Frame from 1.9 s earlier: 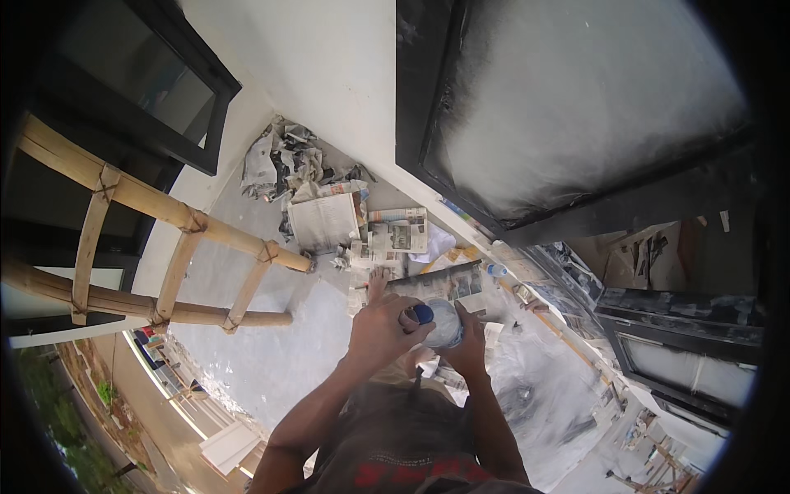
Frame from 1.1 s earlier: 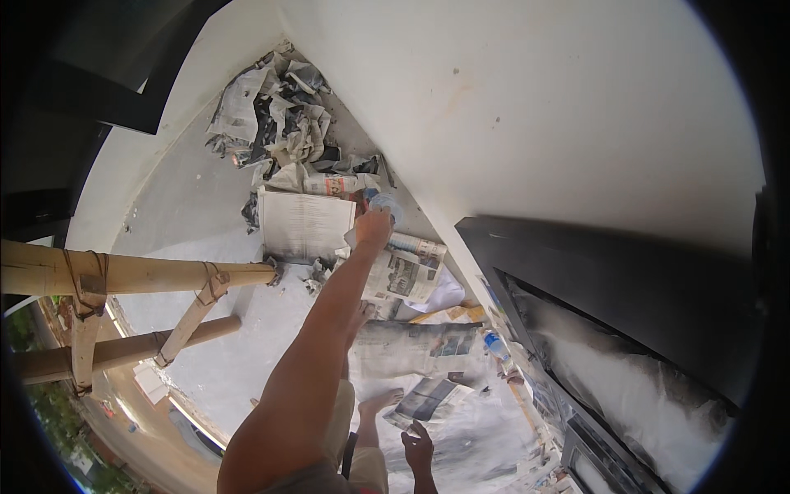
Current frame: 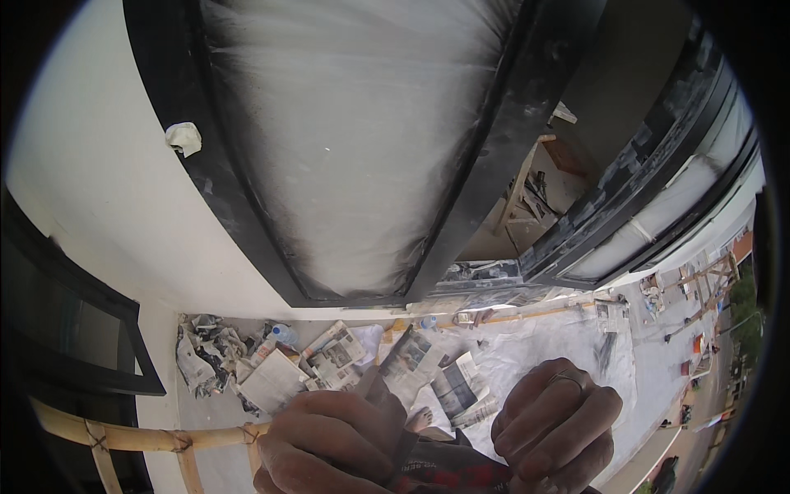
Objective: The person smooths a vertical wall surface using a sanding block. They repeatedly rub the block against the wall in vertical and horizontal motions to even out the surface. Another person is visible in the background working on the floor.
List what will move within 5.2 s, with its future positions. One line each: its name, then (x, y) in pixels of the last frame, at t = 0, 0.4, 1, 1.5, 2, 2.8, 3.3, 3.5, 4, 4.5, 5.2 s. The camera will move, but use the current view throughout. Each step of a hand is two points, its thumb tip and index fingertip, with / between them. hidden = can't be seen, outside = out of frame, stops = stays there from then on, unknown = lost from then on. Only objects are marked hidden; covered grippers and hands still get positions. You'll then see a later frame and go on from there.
folded reddish-brown sandpaper: (374, 393) (632, 419) (655, 363) (681, 220) (644, 221) (610, 222) (601, 164) (627, 138) hidden hidden (607, 147)
black window sash with plastic-covered pane and filler patches: (648, 222) (648, 222) (648, 222) (648, 222) (648, 222) (648, 222) (648, 222) (676, 176) (745, 169) (740, 183) (729, 198)
left hand: outside (648, 473)/(647, 472) (686, 398)/(680, 396) (710, 280)/(700, 278) unknown
right hand: (513, 483)/(537, 483) (678, 435)/(673, 443) (695, 402)/(691, 401) (708, 337)/(716, 348) (705, 259)/(706, 258) (659, 230)/(659, 229) (694, 206)/(700, 206) (722, 178)/(728, 182) unknown

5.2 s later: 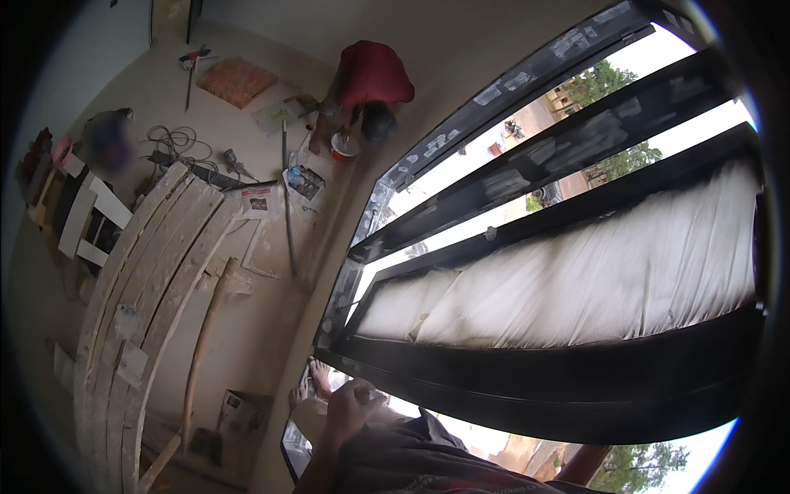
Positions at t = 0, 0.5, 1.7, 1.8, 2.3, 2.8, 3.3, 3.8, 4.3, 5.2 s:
folded reddish-brown sandpaper: (364, 395) hidden (496, 480) (494, 481) (491, 465) (491, 463) (490, 469) (497, 465) (514, 452) (548, 453)
rolled gray-backed sandpaper: hidden hidden outside outside (474, 481) (471, 480) (469, 477) (471, 478) (485, 469) (514, 482)
black window sash with plastic-covered pane and filler patches: (568, 290) (625, 281) (611, 359) stops
left hand: (384, 400)/(370, 391) (344, 393)/(341, 387) (518, 486)/(521, 475) (520, 487)/(523, 475) (506, 481)/(510, 458) (499, 479)/(509, 456) (491, 474)/(503, 464) (501, 474)/(500, 462) (517, 467)/(511, 447) (535, 461)/(531, 448)
right hand: (634, 386)/(634, 367) (634, 398)/(634, 375) (485, 490)/(503, 465) (480, 487)/(497, 464) (478, 471)/(492, 454) (477, 469)/(491, 452) (477, 471)/(486, 453) (486, 469)/(500, 455) (510, 460)/(520, 445) (550, 465)/(564, 460)

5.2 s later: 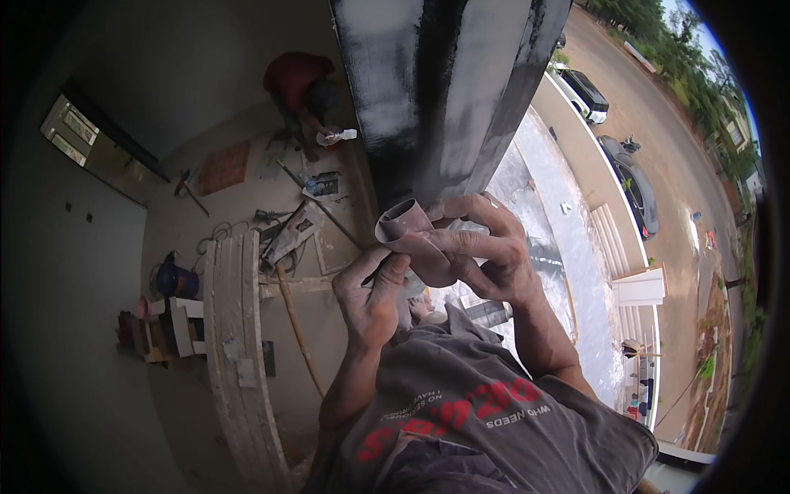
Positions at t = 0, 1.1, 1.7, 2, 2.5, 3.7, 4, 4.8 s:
folded reddish-brown sandpaper: (415, 240) (451, 239) (458, 232) (458, 237) (458, 240) (466, 254) (467, 253) (455, 252)
rolled gray-backed sandpaper: (405, 291) (406, 263) (410, 255) (436, 297) (433, 308) (430, 316) stops
left hand: (402, 255)/(406, 243) (433, 254)/(424, 239) (452, 242)/(434, 216) (441, 227)/(430, 219) (434, 237)/(416, 198) (439, 242)/(446, 238) (447, 244)/(448, 235) (460, 255)/(445, 227)
right hand: (448, 256)/(423, 238) (470, 223)/(466, 202) (463, 236)/(456, 232) (471, 229)/(453, 233) (457, 247)/(473, 235) (477, 266)/(468, 242) (481, 255)/(473, 227) (458, 251)/(468, 249)

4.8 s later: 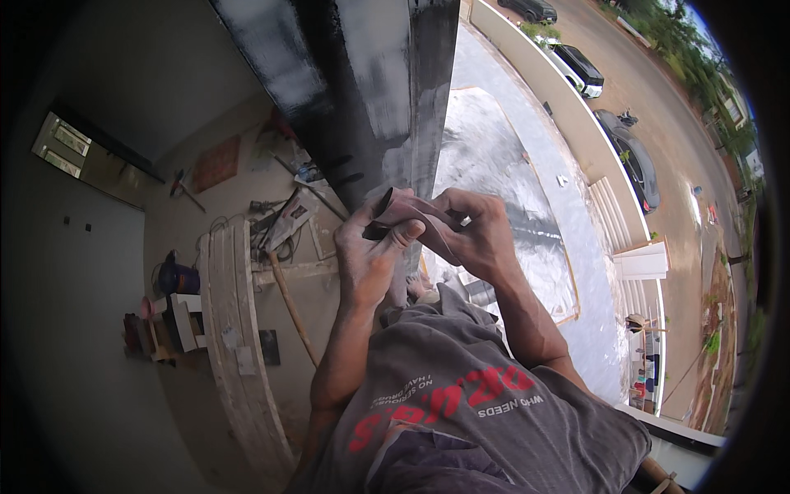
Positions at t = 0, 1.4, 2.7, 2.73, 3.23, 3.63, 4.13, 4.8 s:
folded reddish-brown sandpaper: (417, 220) (401, 209) outside outside (471, 52) (467, 44) outside (457, 24)
rolled gray-backed sandpaper: (397, 287) hidden (294, 154) (293, 155) (311, 147) stops
black window sash with plastic-covered pane and filler patches: (358, 93) (358, 93) (331, 10) (333, 12) (368, 7) (366, 7) (342, 6) outside
left hand: (419, 222)/(406, 195) (409, 205)/(402, 203) (360, 140)/(295, 109) (360, 139)/(296, 108) (367, 148)/(314, 111) (369, 146)/(314, 111) (367, 151)/(317, 120) (370, 147)/(318, 113)
right hand: (420, 219)/(433, 217) (409, 228)/(410, 201) outside outside (464, 7)/(474, 29) (461, 5)/(470, 23) outside outside/(472, 13)

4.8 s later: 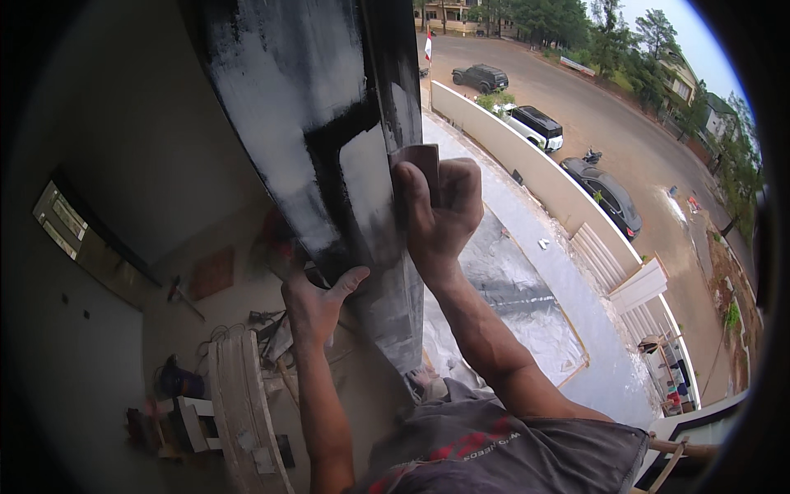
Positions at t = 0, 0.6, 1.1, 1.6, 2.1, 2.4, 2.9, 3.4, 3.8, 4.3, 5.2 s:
folded reddish-brown sandpaper: (416, 173) (445, 199) (409, 158) (399, 68) (424, 150) (425, 142) outside hidden hidden hidden hidden
black window sash with plastic-covered pane and filler patches: (336, 142) (337, 170) (324, 149) (325, 148) (330, 151) (332, 150) (336, 147) (324, 112) (339, 98) (346, 99) (344, 93)
right hand: (395, 156)/(425, 160) (445, 195)/(449, 196) (390, 146)/(417, 154) (389, 72)/(413, 81) (412, 124)/(437, 136) (408, 118)/(433, 126) outside outside unknown

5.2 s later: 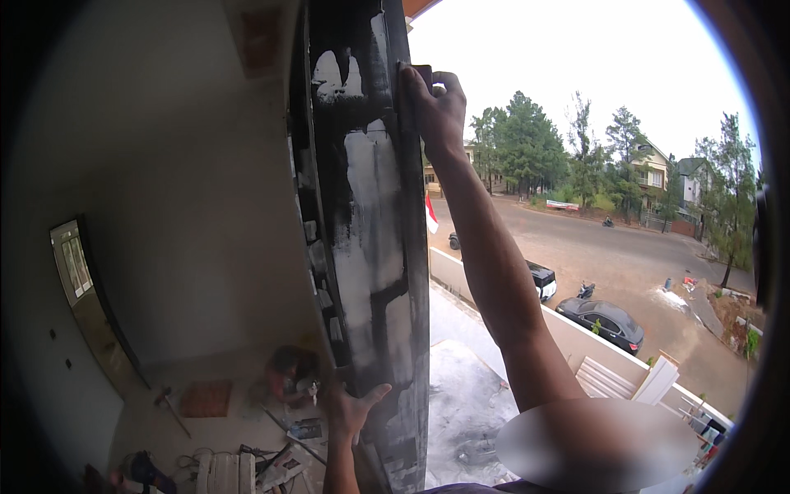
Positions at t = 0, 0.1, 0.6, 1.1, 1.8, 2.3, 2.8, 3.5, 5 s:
folded reddish-brown sandpaper: (418, 80) (415, 136) (395, 25) (392, 3) (410, 273) hidden hidden (432, 399) (411, 217)
rolled gray-backed sandpaper: hidden hidden hidden hidden hidden hidden (328, 405) (343, 436) (347, 436)
black window sash with plastic-covered pane and filler patches: (374, 266) (368, 264) (372, 259) (373, 261) (361, 267) (370, 270) (352, 333) (328, 304) (333, 286)
left hand: (385, 389)/(354, 371) (383, 387)/(352, 369) (386, 389)/(357, 372) (386, 388)/(356, 373) (385, 388)/(353, 371) (387, 386)/(352, 370) (381, 392)/(348, 375) (364, 392)/(338, 372) (375, 392)/(341, 373)
right hand: (405, 77)/(422, 89) (404, 108)/(419, 116) (387, 14)/(401, 21) (383, 4)/(397, 5) (410, 268)/(412, 264) (386, 3)/(394, 16) (399, 187)/(404, 186) (426, 392)/(428, 393) (401, 208)/(419, 214)

